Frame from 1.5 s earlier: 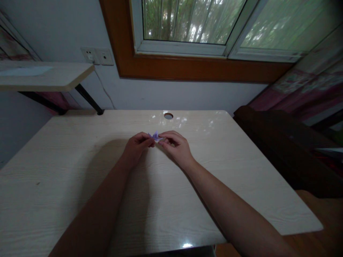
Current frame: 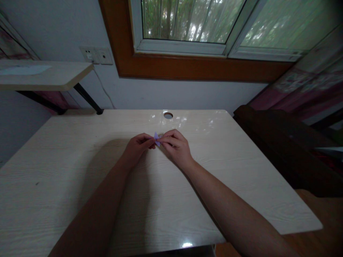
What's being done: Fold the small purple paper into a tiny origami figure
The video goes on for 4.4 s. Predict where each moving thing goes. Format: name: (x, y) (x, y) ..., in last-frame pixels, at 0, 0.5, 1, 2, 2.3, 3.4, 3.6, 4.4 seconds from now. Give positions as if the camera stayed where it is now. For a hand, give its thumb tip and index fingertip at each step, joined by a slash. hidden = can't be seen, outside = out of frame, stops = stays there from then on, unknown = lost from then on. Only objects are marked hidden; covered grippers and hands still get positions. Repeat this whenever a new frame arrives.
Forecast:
right hand: (163, 142)/(157, 141) (161, 141)/(159, 138) (158, 144)/(159, 133) (160, 141)/(166, 136) (161, 141)/(165, 137) (160, 141)/(162, 133) (158, 141)/(161, 135) (158, 142)/(164, 137)

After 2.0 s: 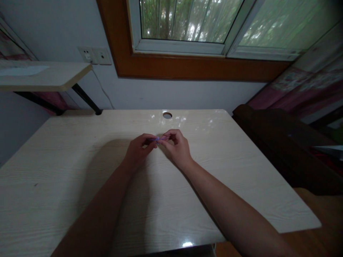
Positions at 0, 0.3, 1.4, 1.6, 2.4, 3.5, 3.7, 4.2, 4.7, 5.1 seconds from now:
left hand: (157, 143)/(156, 139) (157, 143)/(156, 141) (157, 143)/(156, 145) (156, 143)/(155, 147) (156, 143)/(152, 147) (152, 141)/(152, 144) (153, 142)/(152, 144) stops
right hand: (159, 141)/(165, 136) (160, 141)/(164, 137) (159, 141)/(162, 133) (158, 141)/(160, 135) (158, 142)/(163, 137) (157, 144)/(155, 141) (157, 144)/(155, 143) (158, 143)/(157, 143) stops

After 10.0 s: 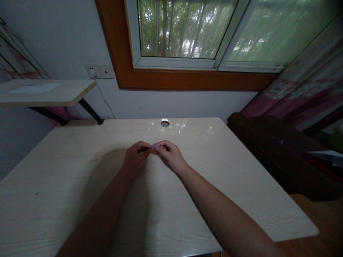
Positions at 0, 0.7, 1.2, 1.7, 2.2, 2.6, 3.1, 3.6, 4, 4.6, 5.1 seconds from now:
left hand: (152, 150)/(152, 149) (152, 149)/(151, 149) (152, 149)/(151, 150) (152, 148)/(149, 148) (153, 149)/(144, 142) (152, 149)/(143, 142) (153, 150)/(143, 144) (153, 150)/(144, 144) (153, 149)/(151, 148) (153, 150)/(149, 153) (151, 149)/(149, 151)

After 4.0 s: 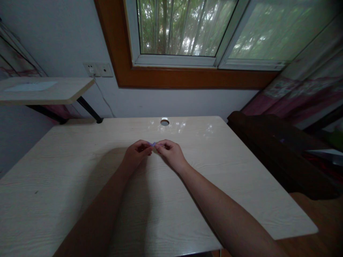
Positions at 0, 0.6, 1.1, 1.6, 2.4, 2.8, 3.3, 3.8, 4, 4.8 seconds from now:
small purple origami paper: (153, 145) (153, 146) (152, 148) (152, 148) (150, 145) (148, 147) (146, 145) (147, 145) (150, 144) (151, 144)
left hand: (153, 148)/(150, 146) (152, 149)/(149, 152) (151, 148)/(149, 150) (144, 143)/(144, 147) (151, 146)/(149, 147) (153, 149)/(151, 149) (150, 147)/(149, 147) (153, 149)/(151, 145) (152, 146)/(149, 141) (148, 143)/(150, 145)

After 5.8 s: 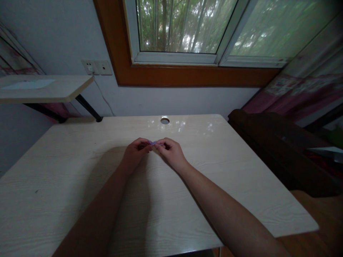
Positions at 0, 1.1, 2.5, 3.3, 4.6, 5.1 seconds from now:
right hand: (156, 146)/(156, 146) (156, 145)/(155, 144) (159, 144)/(157, 144) (157, 145)/(157, 139) (156, 145)/(156, 146) (157, 145)/(155, 147)

